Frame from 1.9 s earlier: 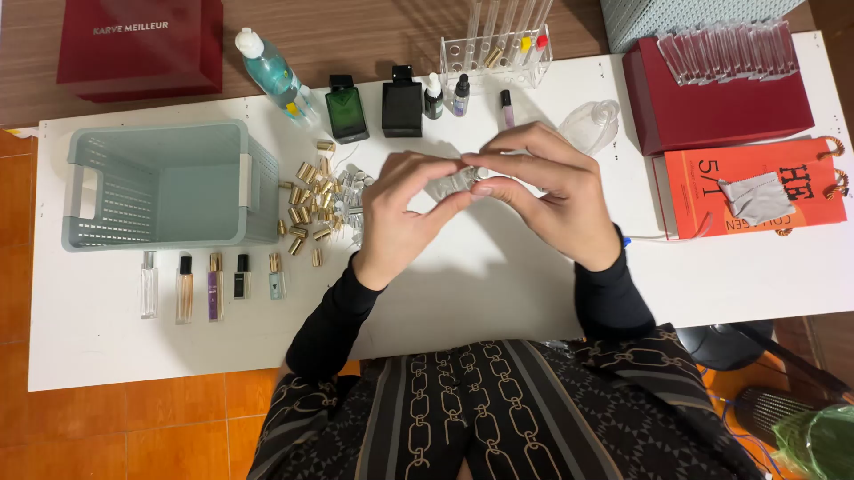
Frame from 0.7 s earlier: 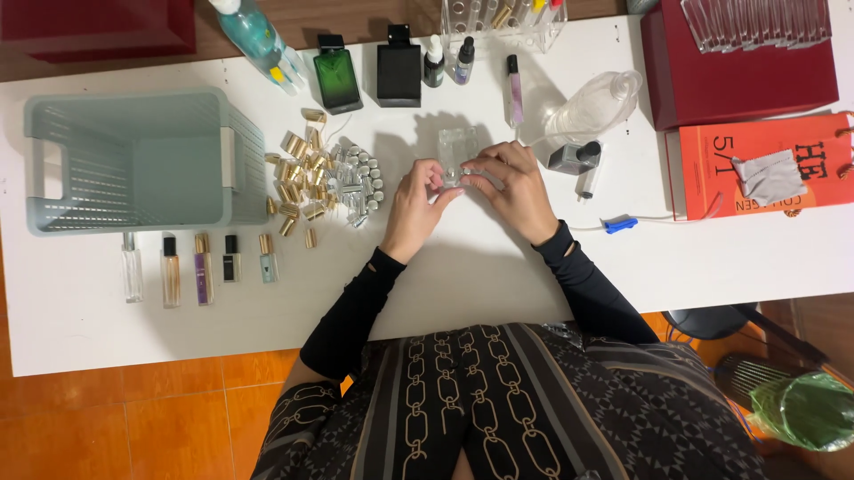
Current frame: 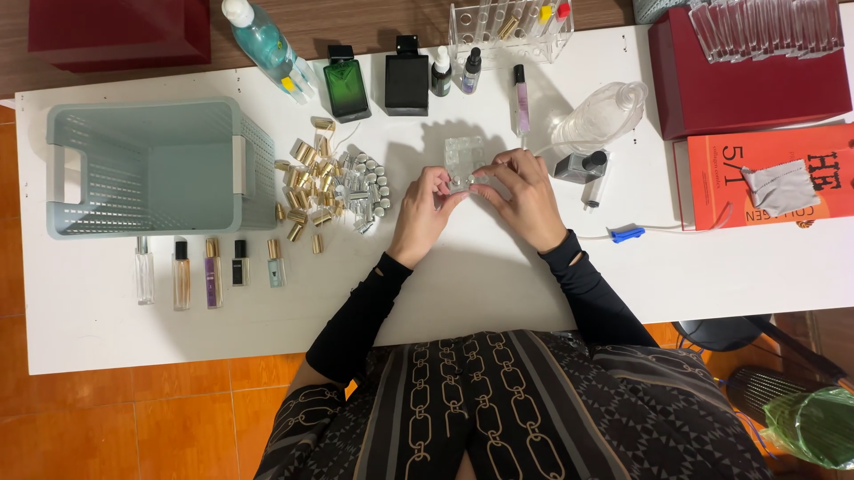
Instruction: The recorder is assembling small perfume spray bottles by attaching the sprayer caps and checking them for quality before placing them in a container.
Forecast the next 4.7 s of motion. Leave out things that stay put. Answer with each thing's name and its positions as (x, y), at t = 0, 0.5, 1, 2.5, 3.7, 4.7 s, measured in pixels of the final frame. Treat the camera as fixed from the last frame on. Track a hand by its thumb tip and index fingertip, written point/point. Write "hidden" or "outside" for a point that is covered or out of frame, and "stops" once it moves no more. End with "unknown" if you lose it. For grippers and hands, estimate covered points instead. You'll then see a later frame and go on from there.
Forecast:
small clear glass bottle: hidden hidden hidden (310, 126) (318, 137) (442, 189)
silver sprayer cap with tube: hidden hidden hidden hidden (370, 165) (498, 153)
left hand: (466, 195)/(444, 179) (467, 195)/(445, 178) (473, 218)/(439, 193) (326, 143)/(288, 115) (333, 155)/(299, 125) (454, 209)/(442, 169)
right hand: (473, 193)/(479, 174) (484, 194)/(494, 173) (492, 199)/(502, 183) (337, 194)/(336, 169) (373, 181)/(359, 159) (505, 161)/(512, 136)

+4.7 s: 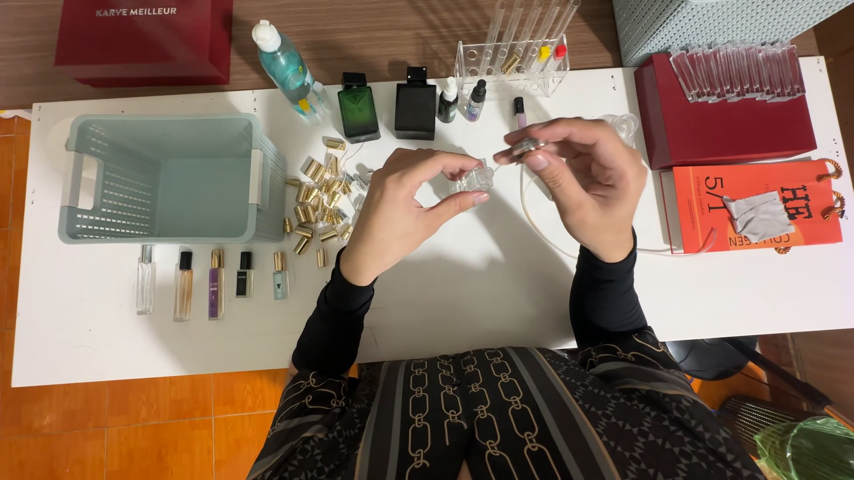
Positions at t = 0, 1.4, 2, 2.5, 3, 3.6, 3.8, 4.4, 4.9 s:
small clear glass bottle: (472, 180) (474, 180) (466, 182) (488, 172) (494, 193) (492, 200) (487, 201) stops
silver sprayer cap with tube: (526, 147) (495, 170) (495, 165) (511, 166) (500, 186) (494, 198) (491, 198) (488, 200) (483, 197)
left hand: (483, 199)/(473, 163) (488, 199)/(473, 166) (488, 194)/(471, 165) (493, 192)/(479, 156) (468, 195)/(437, 151) (473, 222)/(444, 183) (470, 221)/(442, 182) (464, 218)/(435, 171) (460, 217)/(438, 168)
right hand: (533, 154)/(538, 132) (491, 186)/(492, 133) (487, 177)/(493, 151) (498, 180)/(502, 157) (499, 195)/(495, 179) (491, 206)/(489, 191) (487, 213)/(493, 187) (485, 212)/(493, 195) (480, 210)/(490, 197)

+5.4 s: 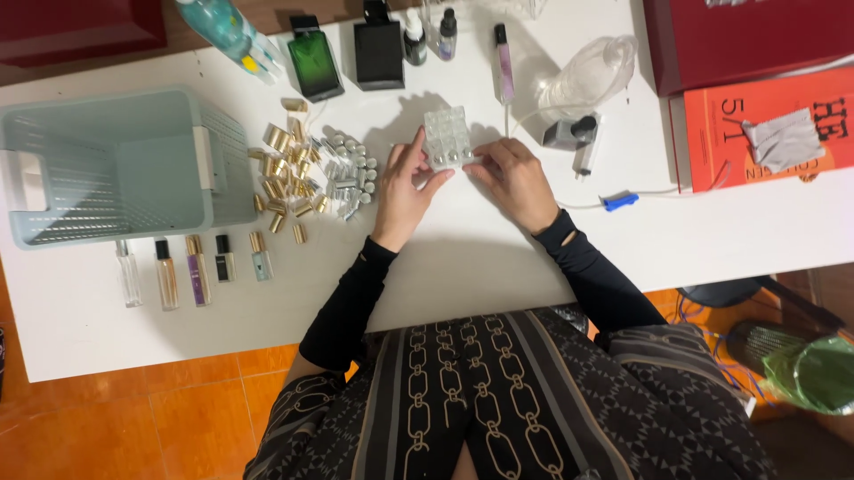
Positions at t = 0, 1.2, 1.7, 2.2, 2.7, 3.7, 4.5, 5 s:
small clear glass bottle: hidden hidden (426, 158) (424, 168) (416, 167) (278, 120) (295, 126) (399, 158)
silver sprayer cap with tube: hidden hidden hidden hidden hidden hidden (359, 129) (462, 110)
left hand: (452, 175)/(423, 126) (414, 165)/(434, 145) (428, 165)/(426, 150) (429, 178)/(423, 157) (419, 177)/(407, 154) (297, 137)/(264, 108) (318, 150)/(278, 102) (412, 179)/(366, 121)
right hand: (469, 170)/(477, 151) (486, 167)/(485, 153) (489, 166)/(487, 155) (500, 160)/(495, 148) (518, 158)/(514, 147) (334, 191)/(328, 167) (373, 143)/(354, 115) (471, 118)/(474, 83)

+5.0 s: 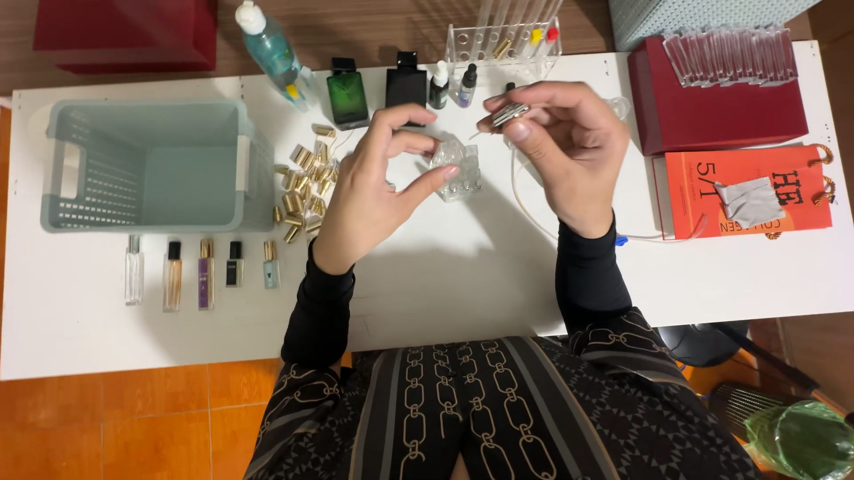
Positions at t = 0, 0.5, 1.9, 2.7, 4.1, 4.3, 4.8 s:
small clear glass bottle: (446, 153) (453, 164) (461, 177) (443, 157) (437, 177) stops
silver sprayer cap with tube: (507, 116) (474, 149) (484, 164) (448, 148) (440, 176) stops
left hand: (453, 173)/(424, 119) (462, 182)/(424, 138) (468, 199)/(433, 150) (449, 174)/(439, 133) (425, 201)/(420, 159) (438, 209)/(423, 160) (445, 210)/(433, 180)
right hand: (513, 123)/(519, 96) (479, 160)/(472, 132) (472, 187)/(483, 133) (489, 176)/(532, 88) (623, 111)/(631, 88) (614, 107)/(617, 89) (465, 169)/(465, 160)

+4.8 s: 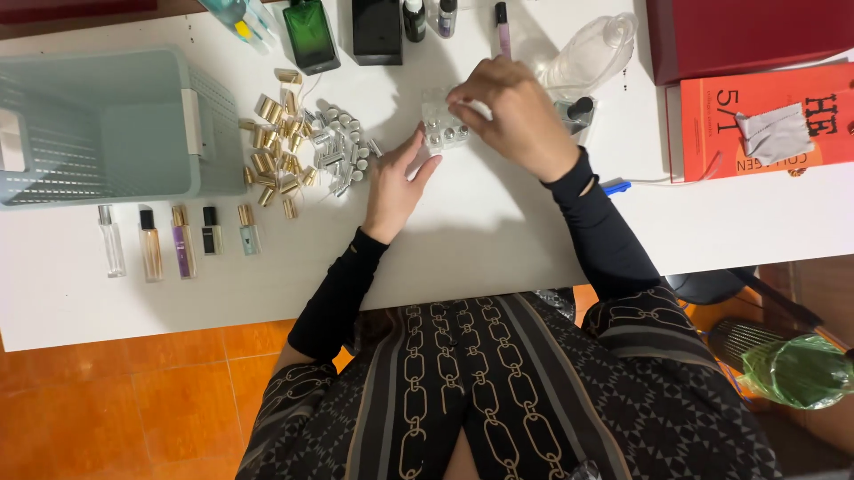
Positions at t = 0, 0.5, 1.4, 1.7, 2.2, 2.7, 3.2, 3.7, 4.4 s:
small clear glass bottle: hidden (449, 114) (441, 112) (430, 108) (251, 60) (239, 57) (228, 54) (217, 52) (350, 92)
left hand: (438, 157)/(422, 123) (438, 159)/(425, 127) (447, 159)/(411, 106) (437, 126)/(422, 84) (283, 89)/(248, 63) (215, 77)/(189, 83) (226, 82)/(191, 74) (245, 76)/(207, 55) (362, 123)/(340, 86)
right hand: (455, 109)/(455, 97) (451, 130)/(462, 123) (456, 120)/(476, 102) (448, 111)/(463, 87) (369, 154)/(364, 142) (360, 150)/(348, 140) (328, 131)/(326, 121) (328, 133)/(324, 102) (469, 111)/(464, 79)

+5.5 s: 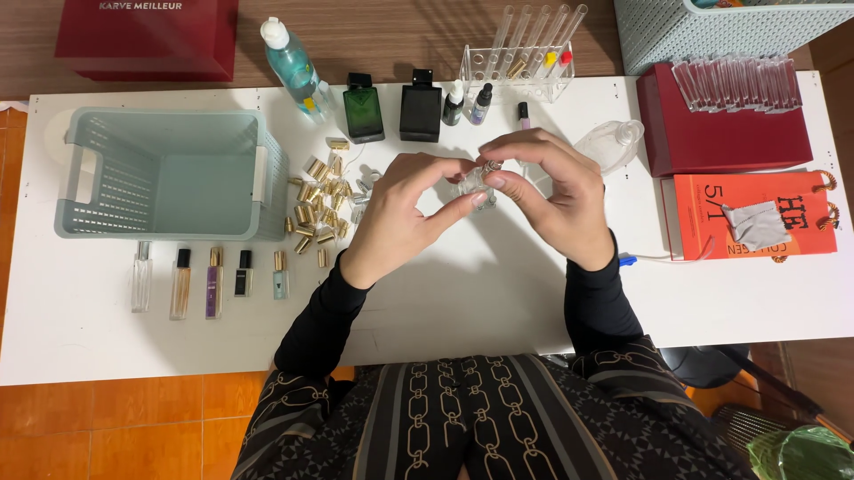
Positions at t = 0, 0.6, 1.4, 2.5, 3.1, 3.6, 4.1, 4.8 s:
small clear glass bottle: (471, 183) (471, 186) (479, 186) (478, 183) (480, 149) (487, 153) (479, 163) (487, 173)
silver sprayer cap with tube: (491, 168) (495, 184) (499, 176) (500, 165) (499, 134) (491, 141) (479, 155) (488, 171)
left hand: (479, 200)/(469, 167) (477, 202)/(465, 171) (484, 209)/(474, 173) (484, 203)/(468, 178) (487, 179)/(470, 146) (456, 190)/(452, 161) (444, 181)/(437, 146) (443, 175)/(437, 130)
right hand: (490, 179)/(491, 153) (494, 188)/(494, 168) (493, 200)/(496, 144) (487, 178)/(489, 162) (488, 158)/(493, 127) (487, 149)/(489, 132) (481, 163)/(479, 152) (510, 155)/(508, 152)

